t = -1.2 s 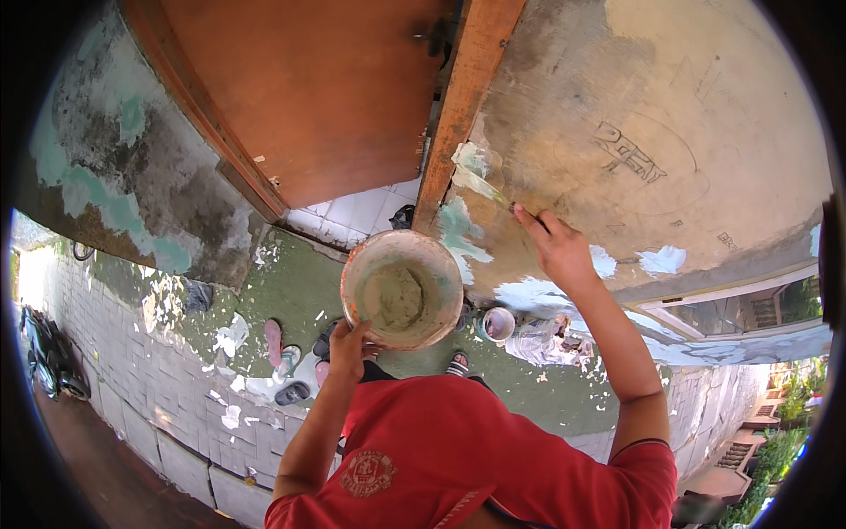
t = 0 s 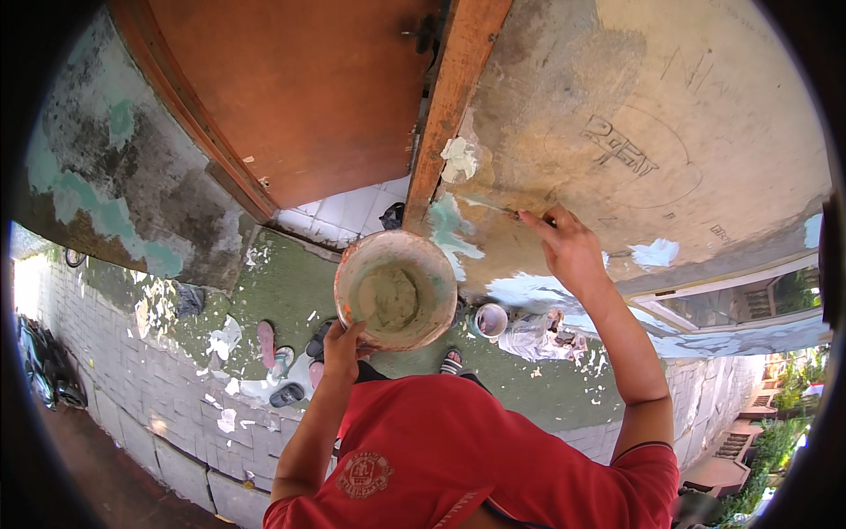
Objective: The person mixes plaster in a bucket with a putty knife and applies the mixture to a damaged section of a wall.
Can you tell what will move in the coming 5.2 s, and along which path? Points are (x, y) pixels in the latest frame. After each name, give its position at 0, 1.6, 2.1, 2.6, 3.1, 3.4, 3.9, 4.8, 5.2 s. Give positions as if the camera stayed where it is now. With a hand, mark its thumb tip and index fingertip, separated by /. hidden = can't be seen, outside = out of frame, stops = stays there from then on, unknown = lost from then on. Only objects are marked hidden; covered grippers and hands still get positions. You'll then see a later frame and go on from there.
black-handled putty knife: (504, 210) (489, 177) (499, 186) (498, 185) (511, 172) (499, 182) (510, 167) (518, 152) (550, 154)
right hand: (548, 239)/(525, 213) (524, 205)/(513, 185) (529, 216)/(525, 197) (528, 216)/(523, 198) (546, 204)/(538, 184) (537, 207)/(528, 188) (544, 192)/(537, 173) (561, 176)/(552, 158) (596, 186)/(586, 165)

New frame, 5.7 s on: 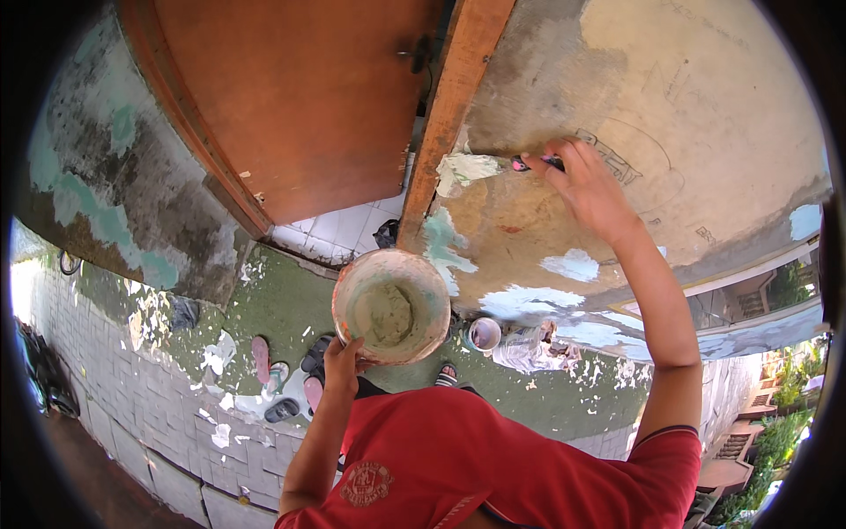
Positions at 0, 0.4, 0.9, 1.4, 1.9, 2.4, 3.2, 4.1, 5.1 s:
orange plaster bucket: (390, 307) (392, 308) (391, 308) (391, 306) (396, 306) (392, 307) (391, 311) (398, 337) (368, 345)
black-handled putty knife: (506, 164) (507, 143) (520, 140) (512, 172) (525, 167) (472, 199) (458, 210) (460, 215) (473, 224)
left hand: (360, 338)/(359, 334) (360, 341)/(359, 336) (360, 341)/(356, 334) (361, 340)/(357, 331) (365, 338)/(361, 330) (360, 339)/(357, 331) (360, 343)/(355, 335) (379, 385)/(372, 373) (350, 390)/(345, 380)
right hand: (566, 182)/(533, 160) (553, 155)/(531, 138) (559, 162)/(547, 143) (552, 202)/(539, 176) (561, 205)/(557, 178) (473, 236)/(489, 220) (459, 241)/(470, 228) (463, 244)/(467, 235) (486, 239)/(491, 235)

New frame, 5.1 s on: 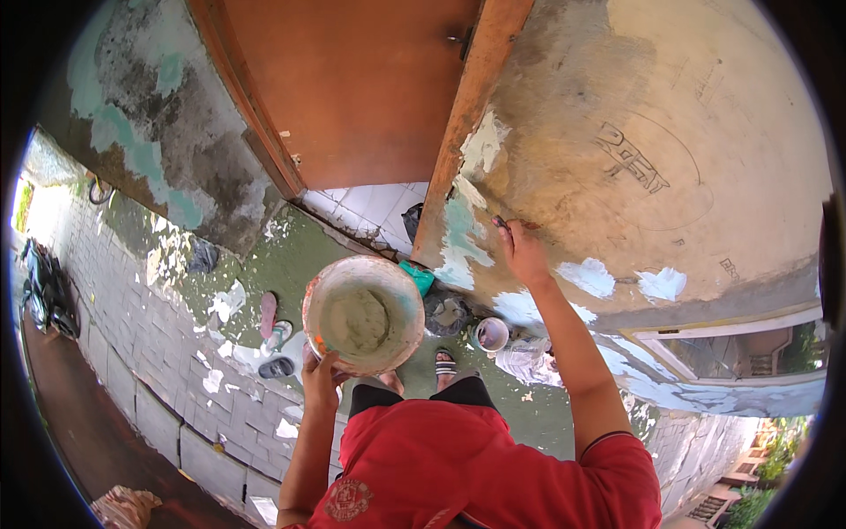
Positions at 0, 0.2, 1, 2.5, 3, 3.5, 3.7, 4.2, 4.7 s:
orange plaster bucket: (362, 315) (365, 324) (382, 330) (372, 322) (373, 317) (373, 316) (375, 316) (372, 315) (363, 322)
black-handled putty knife: (492, 214) (495, 201) (504, 194) (498, 198) (525, 174) (532, 154) (530, 167) (505, 180) (484, 209)
left hand: (333, 355)/(332, 345) (341, 366)/(339, 358) (368, 375)/(364, 368) (351, 363)/(350, 357) (352, 356)/(349, 350) (352, 356)/(350, 350) (352, 356)/(350, 349) (348, 356)/(345, 347) (339, 361)/(337, 354)
right hand: (503, 232)/(508, 230) (507, 219)/(515, 219) (516, 214)/(526, 216) (513, 214)/(514, 207) (546, 195)/(548, 186) (552, 175)/(556, 169) (546, 188)/(549, 181) (513, 207)/(517, 197) (487, 233)/(493, 223)

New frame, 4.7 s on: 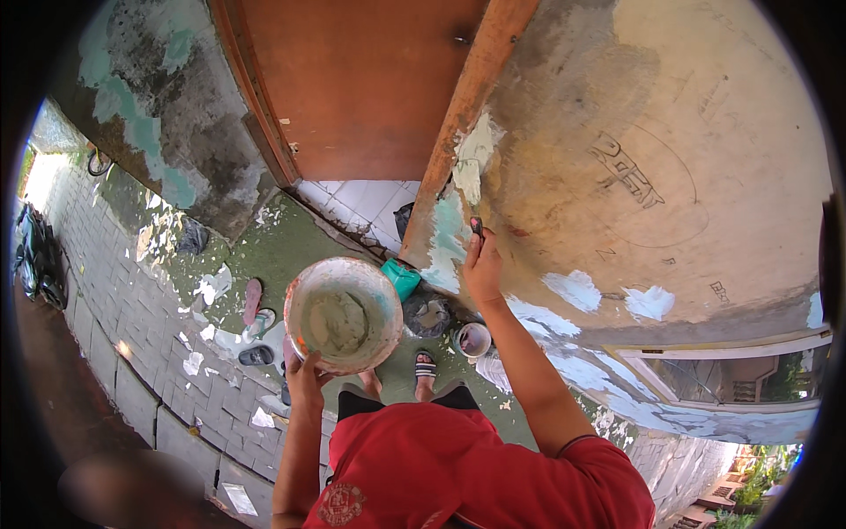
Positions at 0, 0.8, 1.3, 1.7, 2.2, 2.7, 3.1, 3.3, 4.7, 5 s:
orange plaster bucket: (342, 316) (366, 302) (374, 308) (388, 313) (403, 309) (400, 293) (383, 298) (377, 300) (369, 304) (367, 305)
black-handled putty knife: (473, 212) (406, 302) (388, 314) (373, 325) (393, 312) (440, 293) (479, 224) (488, 207) (503, 204) (469, 202)
left hand: (316, 353)/(314, 346) (335, 336)/(335, 331) (345, 339)/(342, 333) (353, 343)/(351, 339) (367, 334)/(364, 330) (363, 326)/(359, 315) (350, 332)/(348, 322) (345, 334)/(343, 326) (336, 338)/(335, 333) (333, 338)/(333, 334)
right hand: (474, 236)/(481, 227) (425, 309)/(424, 300) (400, 322)/(397, 314) (385, 329)/(381, 322) (413, 315)/(402, 313) (472, 303)/(456, 297) (504, 245)/(494, 235) (507, 222)/(500, 213) (521, 217)/(519, 221) (486, 212)/(485, 216)

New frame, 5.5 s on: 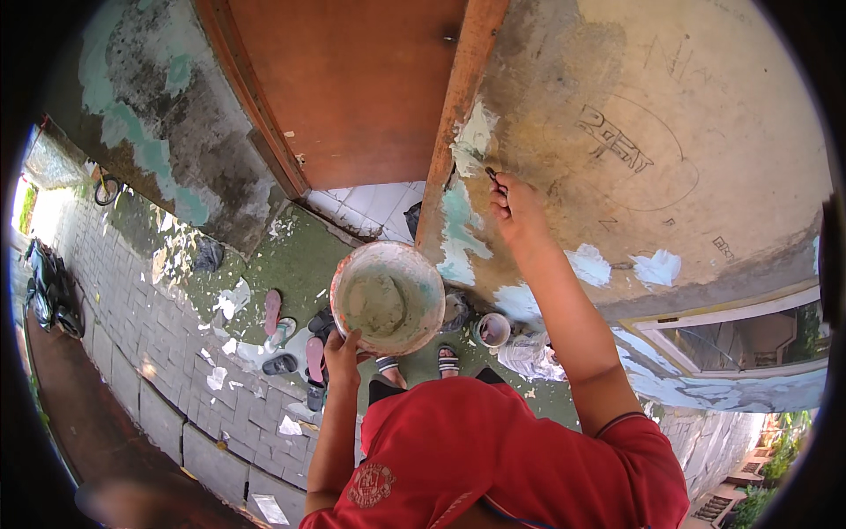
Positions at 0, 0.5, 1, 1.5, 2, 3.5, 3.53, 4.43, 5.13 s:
black-handled putty knife: (486, 168) (500, 152) (507, 129) (518, 119) (516, 137) (540, 137) (535, 143) (509, 160) (508, 182)
right hand: (499, 176)/(497, 180) (520, 161)/(518, 164) (534, 132)/(536, 134) (546, 122)/(547, 126) (547, 146)/(542, 150) (569, 158)/(564, 162) (565, 163)/(560, 168) (540, 168)/(538, 173) (534, 185)/(525, 187)

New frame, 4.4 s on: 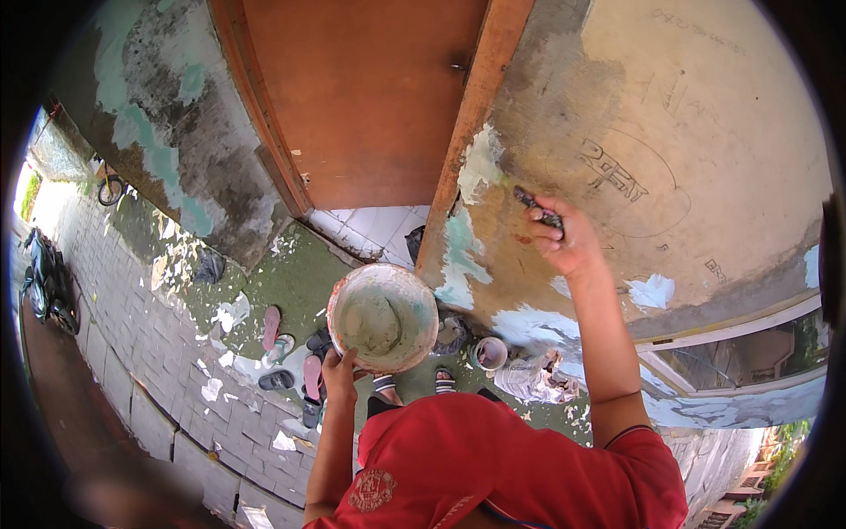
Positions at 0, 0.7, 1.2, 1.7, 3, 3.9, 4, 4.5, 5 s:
black-handled putty knife: (512, 189) (510, 210) (475, 230) (490, 223) (487, 204) (497, 222) (491, 225) (495, 214) (497, 225)
right hand: (540, 198)/(538, 202) (535, 214)/(526, 215) (483, 248)/(483, 252) (503, 235)/(502, 247) (504, 216)/(502, 216) (512, 234)/(509, 233) (507, 236)/(504, 236) (509, 225)/(508, 224) (511, 236)/(511, 235)

